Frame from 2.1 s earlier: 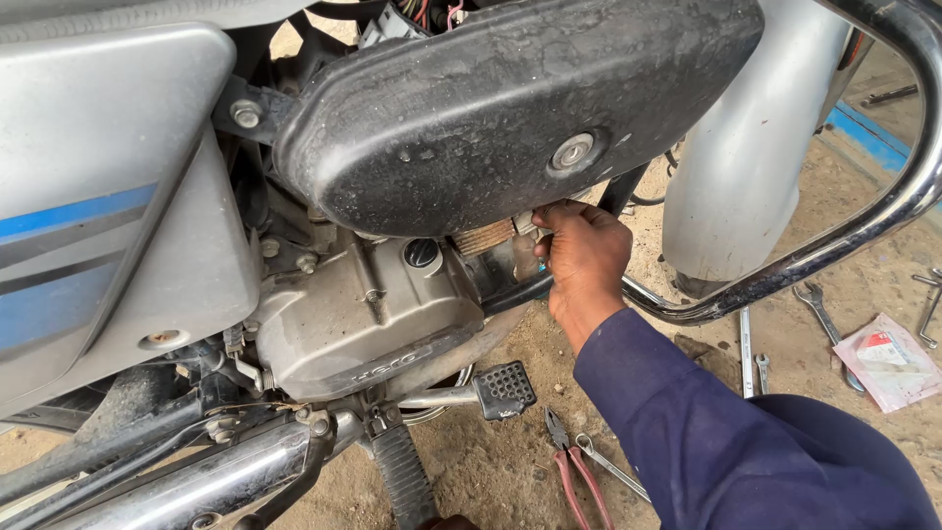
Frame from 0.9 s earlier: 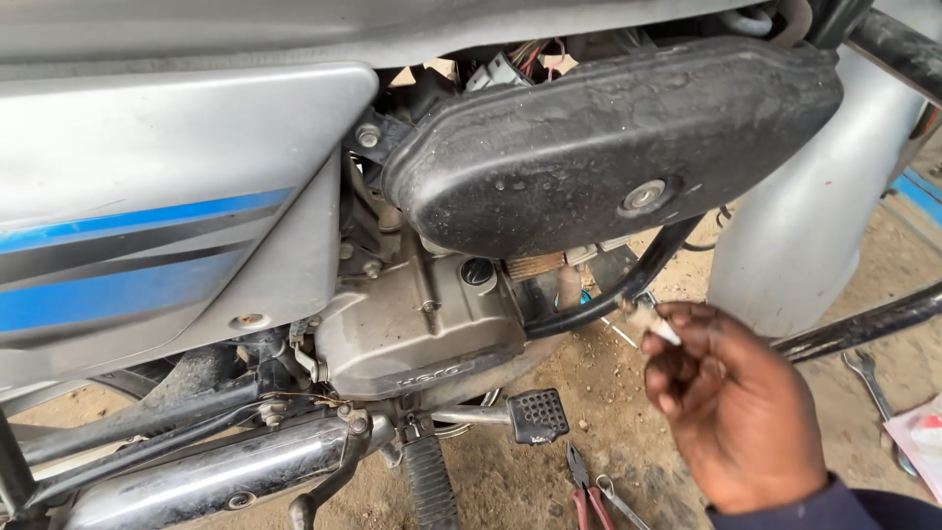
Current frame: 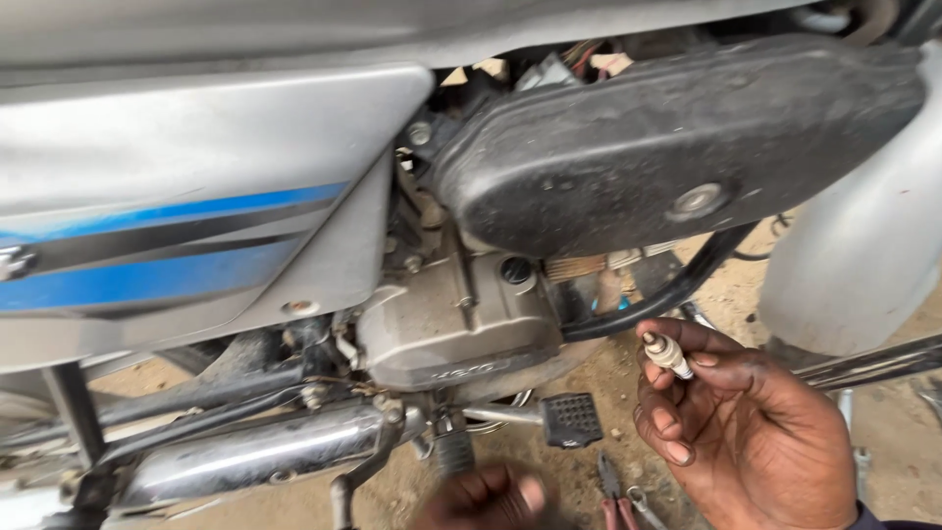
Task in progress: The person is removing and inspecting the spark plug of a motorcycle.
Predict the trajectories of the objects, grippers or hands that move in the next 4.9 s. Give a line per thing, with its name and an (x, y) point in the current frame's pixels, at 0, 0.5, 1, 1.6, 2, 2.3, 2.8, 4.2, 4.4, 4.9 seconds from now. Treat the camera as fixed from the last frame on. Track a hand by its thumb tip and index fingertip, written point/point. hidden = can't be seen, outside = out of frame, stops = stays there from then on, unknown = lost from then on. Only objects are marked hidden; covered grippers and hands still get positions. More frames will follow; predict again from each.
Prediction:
spark plug with white ceramic insulator: (668, 355) (602, 393) (573, 449) (603, 394) (594, 402) (590, 408) (597, 398) (572, 423) (572, 418) (547, 443)
dark olive-grey cloth rag: hidden (511, 485) (502, 490) (547, 519) (500, 475) (524, 442) (541, 433) (493, 451) (504, 447) (498, 487)
right hand: (718, 364)/(653, 334) (624, 408)/(597, 376) (585, 473)/(571, 436) (645, 400)/(615, 388) (633, 403)/(604, 393) (626, 407)/(598, 401) (585, 393)/(608, 381) (591, 446)/(581, 404) (584, 441)/(577, 399) (560, 447)/(553, 415)

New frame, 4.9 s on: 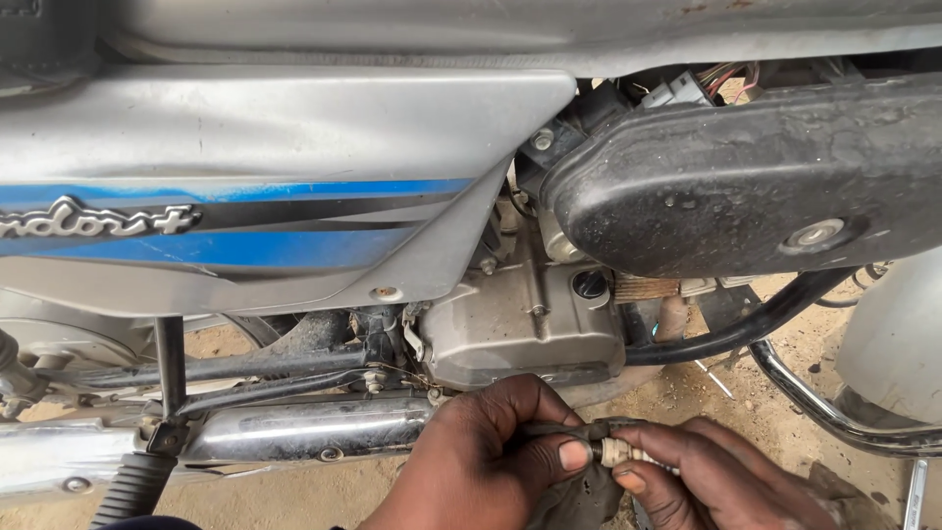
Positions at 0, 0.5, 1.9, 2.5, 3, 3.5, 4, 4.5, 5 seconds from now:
spark plug with white ceramic insulator: (620, 452) (622, 449) (618, 452) (627, 473) (613, 464) (606, 469) (611, 478) (615, 485) (623, 474)
dark olive-grey cloth rag: (581, 489) (585, 494) (589, 496) (588, 514) (589, 502) (577, 500) (586, 456) (578, 460) (565, 456)
left hand: (582, 449)/(571, 451) (588, 452)/(578, 452) (591, 443)/(585, 439) (593, 450)/(581, 474) (592, 448)/(586, 455) (575, 437)/(564, 446) (607, 462)/(602, 452) (607, 462)/(592, 461) (591, 454)/(584, 456)
right hand: (634, 458)/(627, 425) (635, 476)/(629, 441) (662, 443)/(649, 496) (651, 492)/(641, 451) (647, 466)/(645, 482) (624, 488)/(623, 449) unknown

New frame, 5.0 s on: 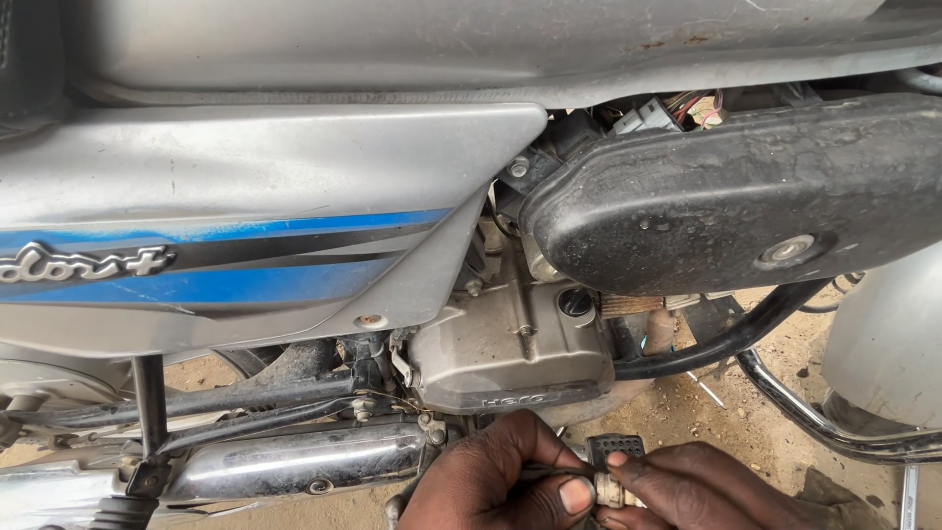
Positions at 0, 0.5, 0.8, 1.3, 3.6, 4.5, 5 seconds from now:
spark plug with white ceramic insulator: (612, 492) (600, 495) (613, 493) (604, 479) (666, 462) (662, 467) (640, 496)
dark olive-grey cloth rag: (552, 477) (564, 481) (560, 516) (569, 525) (588, 455) (595, 430) (583, 463)
left hand: (577, 474)/(571, 476) (591, 482)/(581, 480) (571, 475)/(565, 468) (576, 466)/(561, 471) (554, 432)/(548, 424) (589, 473)/(580, 401) (569, 469)/(566, 423)
right hand: (622, 520)/(615, 461) (635, 472)/(620, 515) (604, 496)/(611, 468) (597, 501)/(608, 450) (699, 456)/(661, 473) (650, 484)/(641, 453) (651, 518)/(639, 482)

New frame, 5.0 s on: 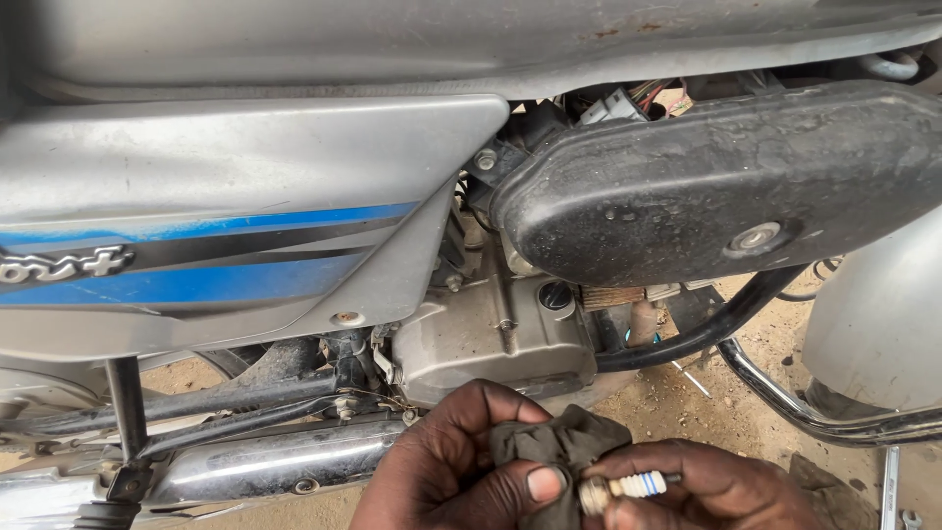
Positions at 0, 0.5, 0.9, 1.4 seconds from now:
spark plug with white ceramic insulator: (621, 489) (659, 494) (669, 501) hidden
dark olive-grey cloth rag: (559, 456) (546, 427) (546, 426) (548, 420)
left hand: (545, 463)/(544, 418) (530, 428)/(522, 392) (531, 432)/(525, 391) (531, 428)/(522, 376)
right hand: (632, 510)/(620, 475) (688, 489)/(647, 456) (718, 499)/(664, 471) unknown

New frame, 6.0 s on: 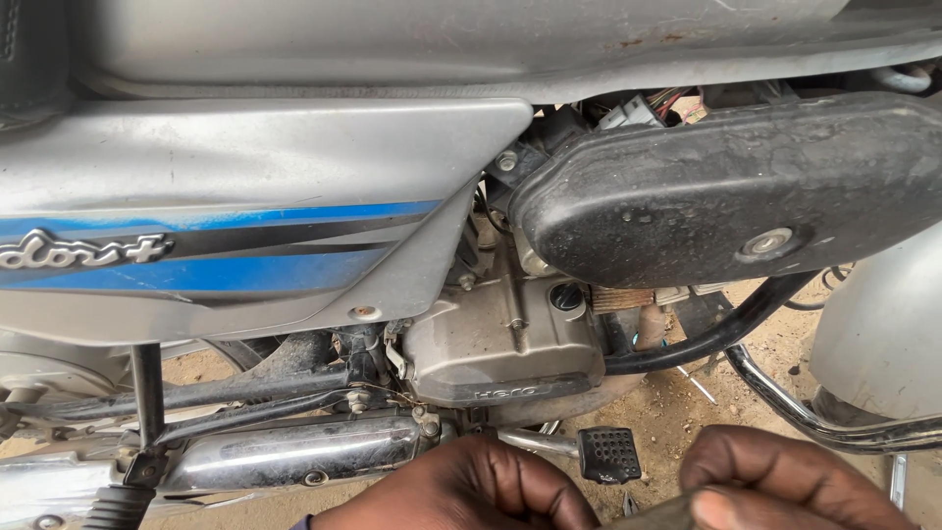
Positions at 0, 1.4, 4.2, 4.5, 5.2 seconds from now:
spark plug with white ceramic insulator: hidden (630, 500) (614, 494) (618, 496) (604, 490)
dark olive-grey cloth rag: (655, 517) (602, 469) (566, 470) stops
left hand: (574, 519)/outside (564, 498)/(579, 472) (554, 481)/(533, 471) (564, 489)/(541, 475) (557, 482)/(537, 470)

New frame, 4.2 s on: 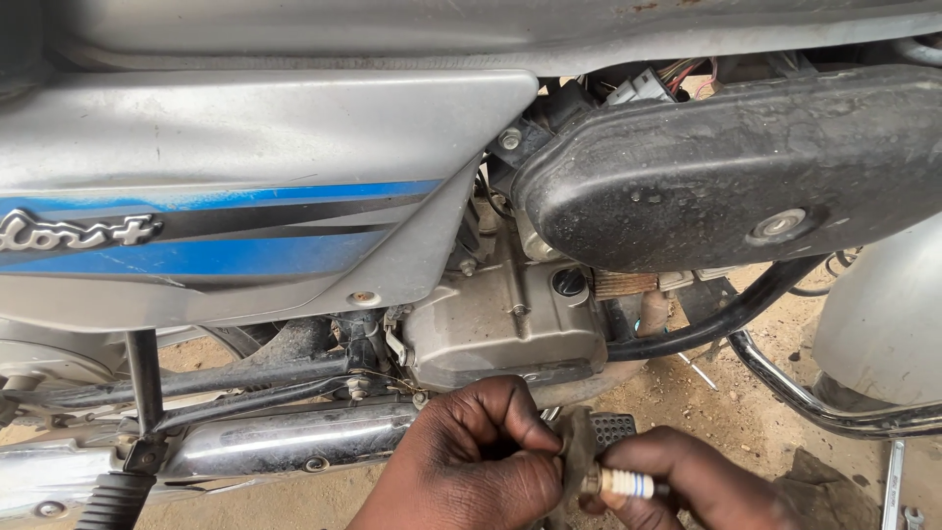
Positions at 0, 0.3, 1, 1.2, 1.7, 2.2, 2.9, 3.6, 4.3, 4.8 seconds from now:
spark plug with white ceramic insulator: (621, 483) (623, 483) (610, 478) (624, 475) (626, 461) (632, 468) (619, 475) (627, 467) (615, 474) (608, 481)
right hand: (620, 488)/(611, 465) (660, 458)/(645, 493) (633, 478)/(641, 483) (649, 457)/(637, 453) (643, 488)/(630, 446) (637, 481)/(634, 455) (665, 475)/(660, 497) (652, 480)/(640, 451) (666, 467)/(657, 488) (646, 471)/(632, 468)

